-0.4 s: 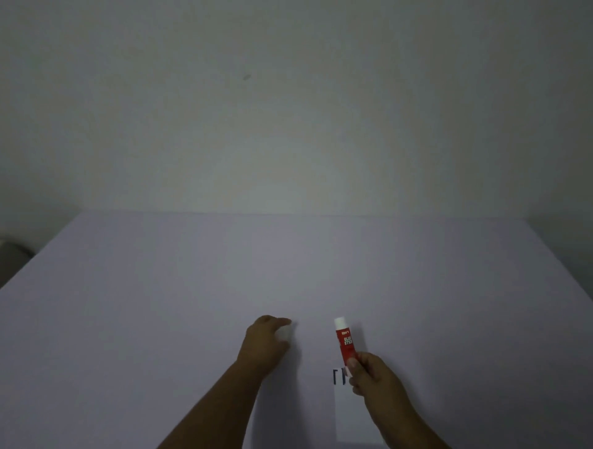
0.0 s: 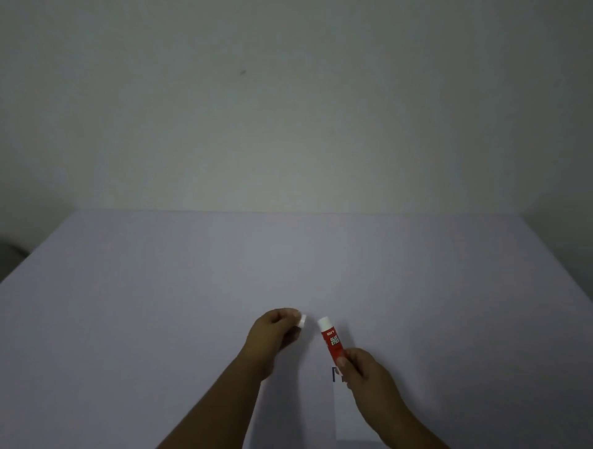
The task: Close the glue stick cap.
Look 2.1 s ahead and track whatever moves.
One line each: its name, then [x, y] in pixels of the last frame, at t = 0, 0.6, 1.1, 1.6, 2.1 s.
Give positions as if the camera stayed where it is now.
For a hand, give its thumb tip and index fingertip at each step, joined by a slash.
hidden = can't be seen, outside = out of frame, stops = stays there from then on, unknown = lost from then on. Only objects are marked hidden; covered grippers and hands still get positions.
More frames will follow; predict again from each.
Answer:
red glue stick: [334, 343] [338, 360] [328, 351] [324, 320] [328, 326]
white glue stick cap: [301, 321] [314, 333] [313, 325] [322, 307] [326, 314]
left hand: [297, 315]/[299, 315] [315, 327]/[318, 323] [319, 330]/[319, 318] [328, 313]/[327, 304] [331, 324]/[331, 314]
right hand: [338, 360]/[336, 366] [342, 373]/[341, 380] [334, 361]/[332, 357] [322, 323]/[322, 319] [327, 328]/[324, 326]

